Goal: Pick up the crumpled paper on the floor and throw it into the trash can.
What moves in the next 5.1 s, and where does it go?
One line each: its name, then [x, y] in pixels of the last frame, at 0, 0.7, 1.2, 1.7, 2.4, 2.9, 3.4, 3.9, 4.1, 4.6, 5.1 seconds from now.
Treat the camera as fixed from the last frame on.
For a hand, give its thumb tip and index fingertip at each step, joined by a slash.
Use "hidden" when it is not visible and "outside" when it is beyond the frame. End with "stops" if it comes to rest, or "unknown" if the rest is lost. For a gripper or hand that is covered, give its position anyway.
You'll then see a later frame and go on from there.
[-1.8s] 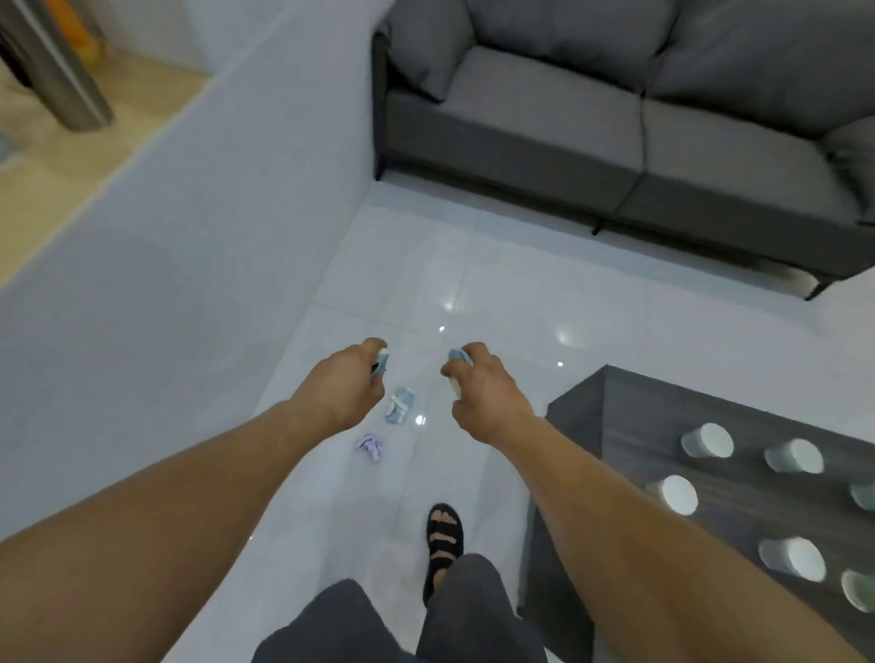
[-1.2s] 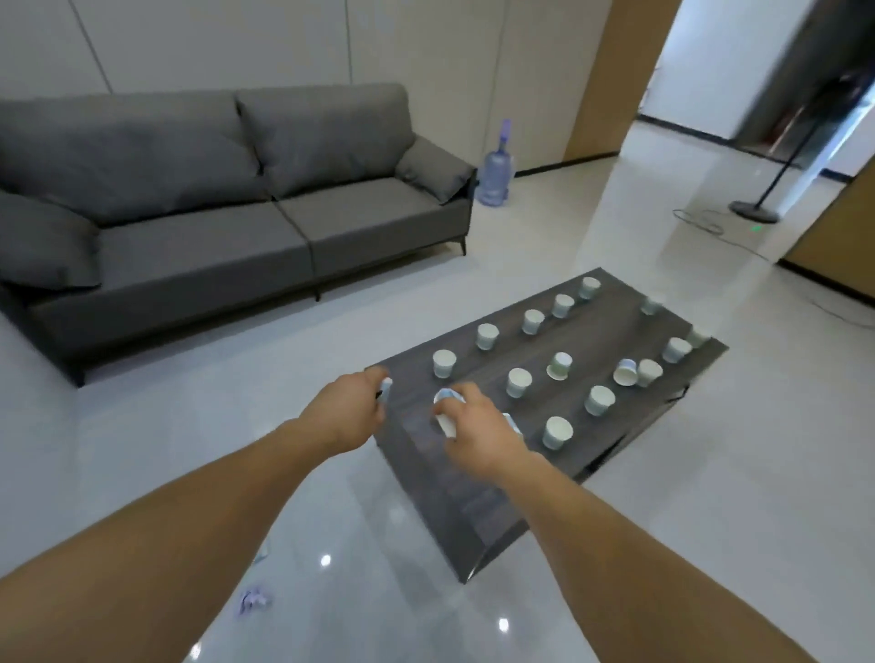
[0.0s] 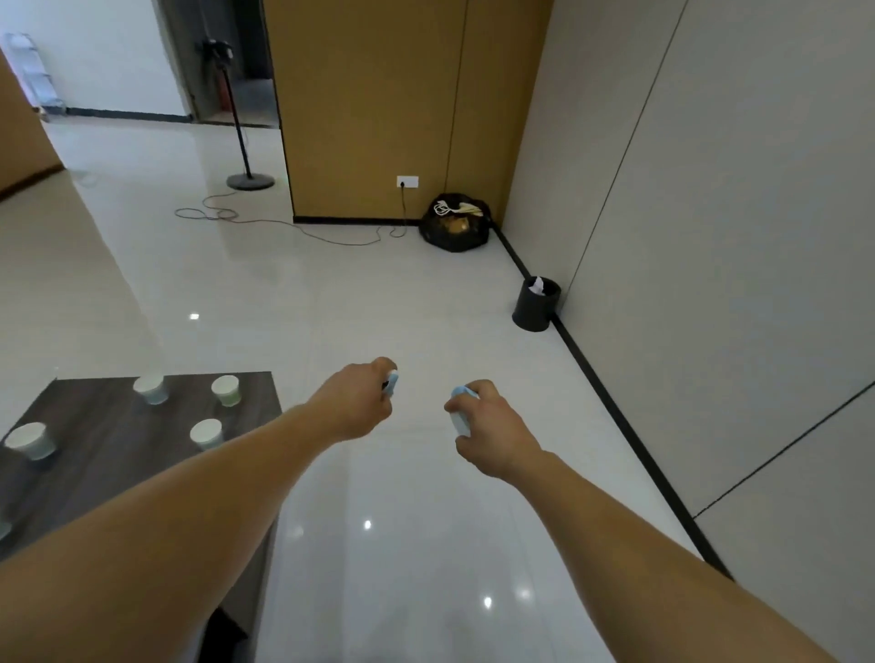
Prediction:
crushed blue and white paper cup: [391, 383] [526, 264] [538, 213] [563, 199] hidden hidden hidden hidden hidden hidden hidden
crushed blue and white paper cup: [461, 410] [568, 278] [571, 225] [584, 207] [569, 226] [548, 285] hidden hidden hidden hidden hidden
left hand: [384, 391]/[387, 374] [522, 265]/[525, 262] [535, 214]/[538, 212] [561, 198]/[562, 198] [551, 224]/[554, 223] [540, 286]/[543, 280] [545, 286]/[542, 280] [534, 225]/[526, 215] [522, 203]/[511, 194] [507, 189]/[487, 182] [506, 240]/[487, 240]
right hand: [463, 436]/[449, 405] [570, 293]/[559, 278] [575, 231]/[570, 212] [589, 214]/[583, 197] [570, 229]/[570, 220] [549, 289]/[550, 281] [546, 288]/[547, 283] [540, 234]/[541, 228] [528, 208]/[527, 203] [509, 185]/[496, 176] [497, 225]/[470, 218]

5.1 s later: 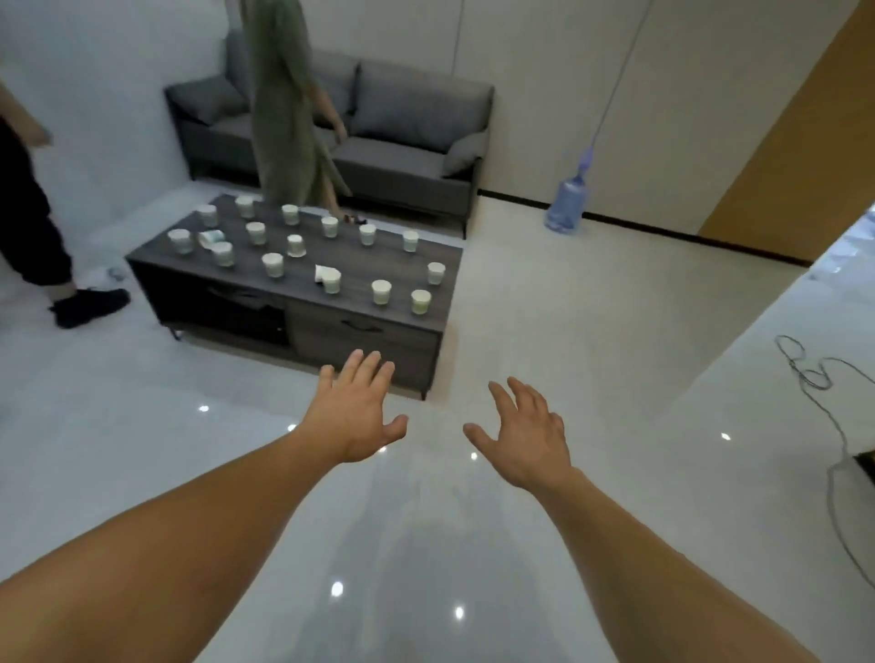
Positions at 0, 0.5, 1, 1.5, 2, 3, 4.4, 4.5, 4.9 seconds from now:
crumpled purple and white paper: hidden [117, 273] [117, 273] [117, 273] [117, 273] [117, 273] [55, 255] [45, 254] [21, 279]
left hand: [407, 412]/[390, 356] [237, 303]/[210, 272] [125, 244]/[87, 223] [19, 181]/outside outside outside [60, 259]/[51, 252] [52, 260]/[43, 252] [27, 281]/[23, 277]
right hand: [468, 420]/[493, 378] [284, 293]/[300, 267] [157, 235]/[164, 213] [64, 188]/[79, 175] [19, 141]/[25, 129] [24, 137]/[30, 129] [47, 257]/[57, 254] [36, 253]/[43, 253] [43, 271]/[38, 261]

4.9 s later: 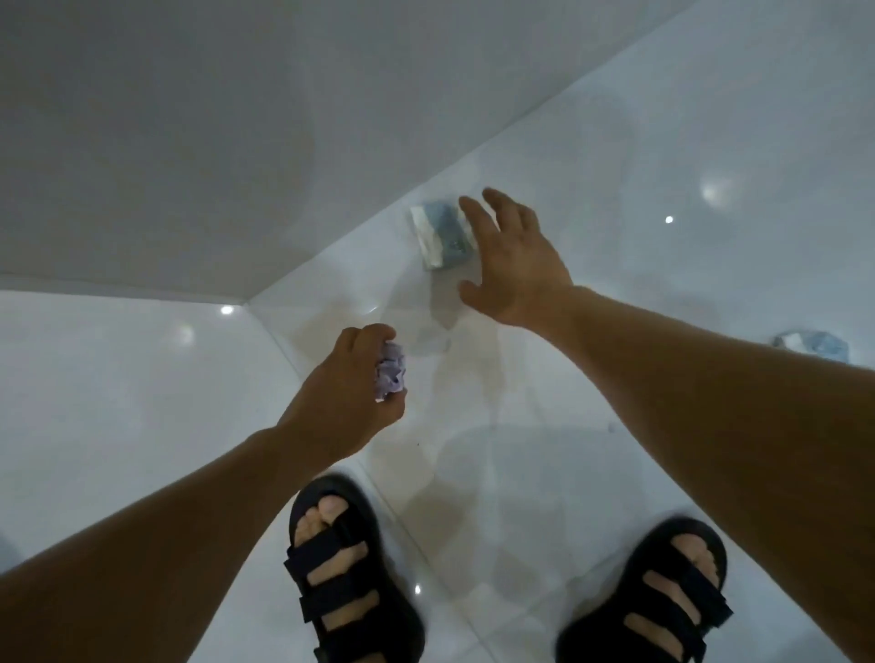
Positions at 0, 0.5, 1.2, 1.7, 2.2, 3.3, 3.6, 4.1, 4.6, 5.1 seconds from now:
crumpled purple and white paper: [390, 370] [402, 343] hidden hidden hidden hidden hidden hidden hidden hidden
flattened blue and white paper cup: [442, 234] [504, 287] hidden hidden hidden hidden hidden hidden hidden hidden
left hand: [403, 391]/[396, 339] [408, 369]/[405, 319] unknown
right hand: [463, 284]/[464, 200] [505, 319]/[501, 235] unknown

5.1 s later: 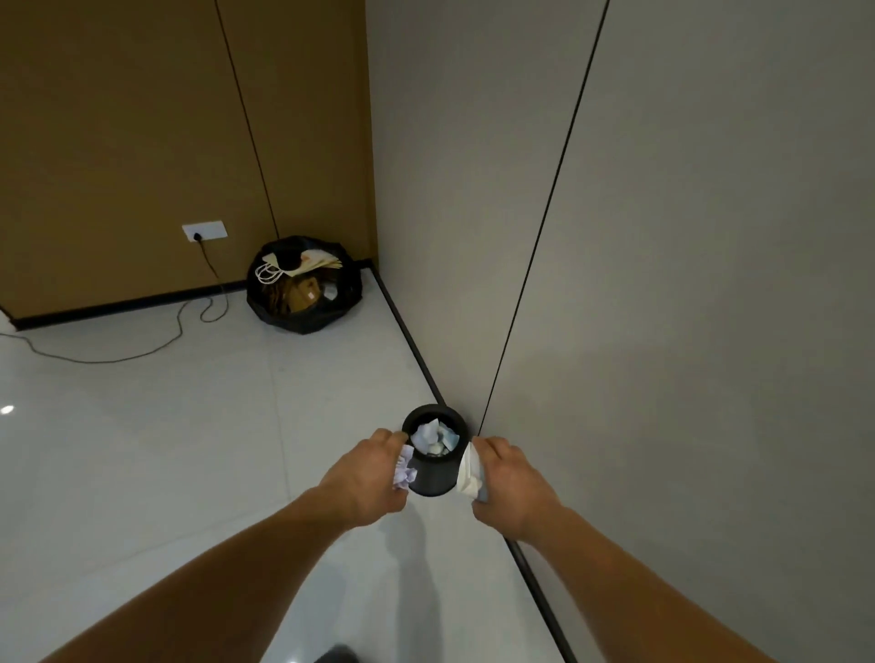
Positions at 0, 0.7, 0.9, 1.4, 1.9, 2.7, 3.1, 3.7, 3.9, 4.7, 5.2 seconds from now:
crumpled purple and white paper: [405, 468] [424, 406] [432, 423] hidden hidden hidden hidden hidden hidden hidden hidden
flattened blue and white paper cup: [470, 472] [449, 408] [447, 417] [440, 414] [440, 414] hidden hidden hidden hidden hidden hidden
left hand: [412, 480]/[410, 437] [425, 404]/[425, 386] [435, 423]/[431, 400] [445, 443]/[434, 423] [408, 388]/[396, 363] [265, 496]/[190, 493] outside unknown
right hand: [475, 498]/[473, 437] [447, 419]/[452, 391] [445, 428]/[449, 403] [439, 442]/[445, 420] [422, 386]/[430, 363] [288, 448]/[265, 411] outside unknown

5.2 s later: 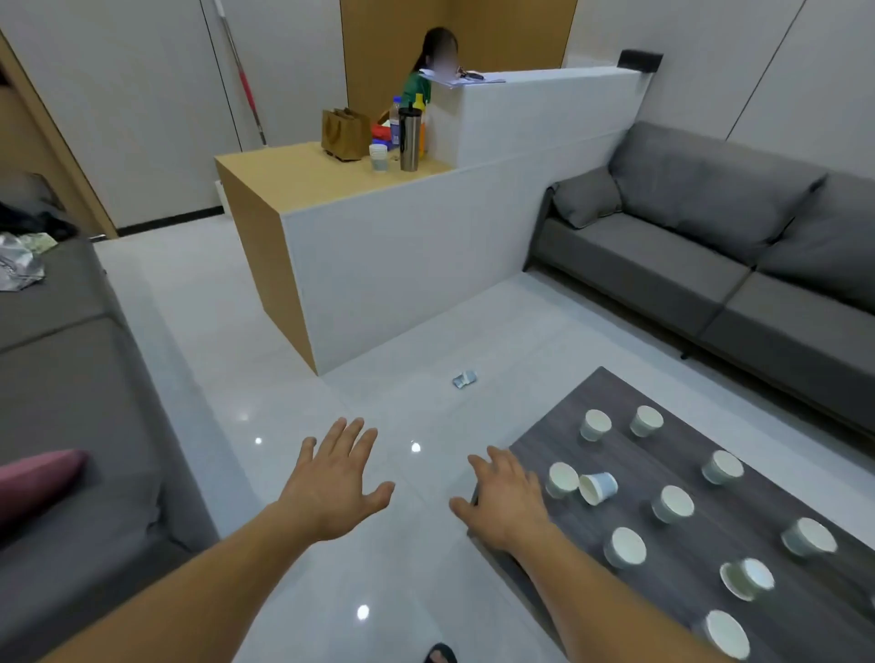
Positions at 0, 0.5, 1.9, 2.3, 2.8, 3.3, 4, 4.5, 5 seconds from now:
crumpled mostly white paper cup: [459, 381] [459, 381] [459, 381] [457, 379] [452, 356] [434, 365] [490, 280] [520, 251] [541, 300]
crumpled blue and white paper cup: [469, 376] [469, 376] [469, 376] [469, 376] [462, 378] [455, 380] [504, 300] [529, 277] [515, 361]
left hand: [389, 476]/[371, 421] [402, 325]/[392, 299] [452, 354]/[450, 348] [447, 372]/[445, 366] [451, 357]/[457, 353] [432, 365]/[437, 363] [486, 278]/[496, 277] [513, 247]/[527, 251] [534, 294]/[547, 302]
right hand: [453, 493]/[473, 448] [440, 344]/[456, 321] [459, 373]/[462, 363] [459, 381]/[458, 377] [457, 355]/[463, 351] [455, 381]/[455, 375] [501, 296]/[508, 292] [519, 266]/[539, 266] [503, 345]/[536, 353]

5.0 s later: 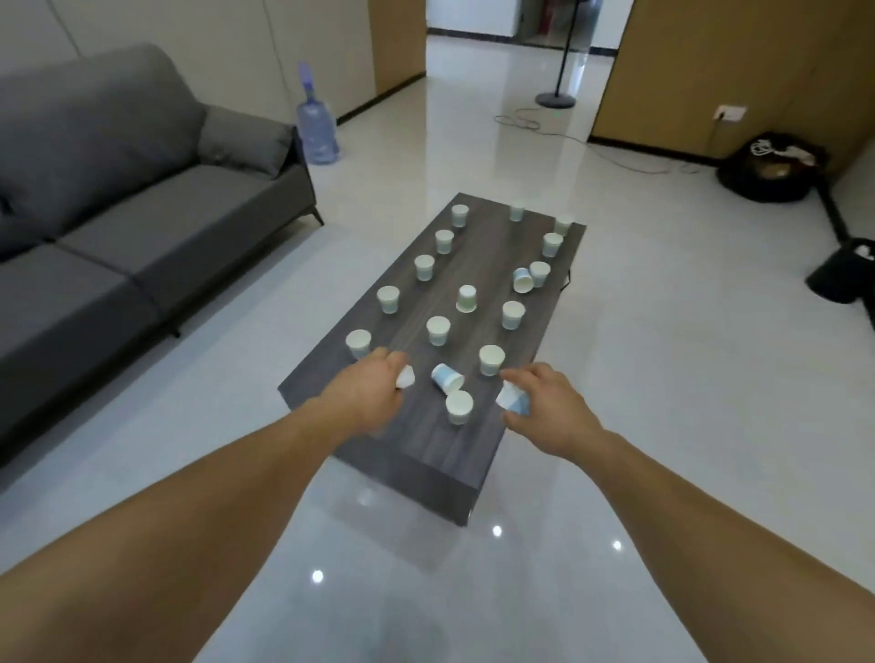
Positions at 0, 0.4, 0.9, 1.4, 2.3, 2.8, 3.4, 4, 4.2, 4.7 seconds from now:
crumpled mostly white paper cup: [405, 376] [657, 332] [780, 233] outside outside outside outside outside hidden hidden
crumpled blue and white paper cup: [513, 398] [754, 372] [853, 295] outside outside outside outside outside [872, 251] outside
left hand: [398, 386]/[402, 370] [650, 336]/[657, 317] [767, 234]/[769, 234] outside outside outside outside outside [874, 245]/[869, 242] outside
right hand: [503, 412]/[502, 371] [748, 378]/[750, 343] [843, 298]/[853, 276] outside outside outside outside outside [870, 253]/[873, 248] outside

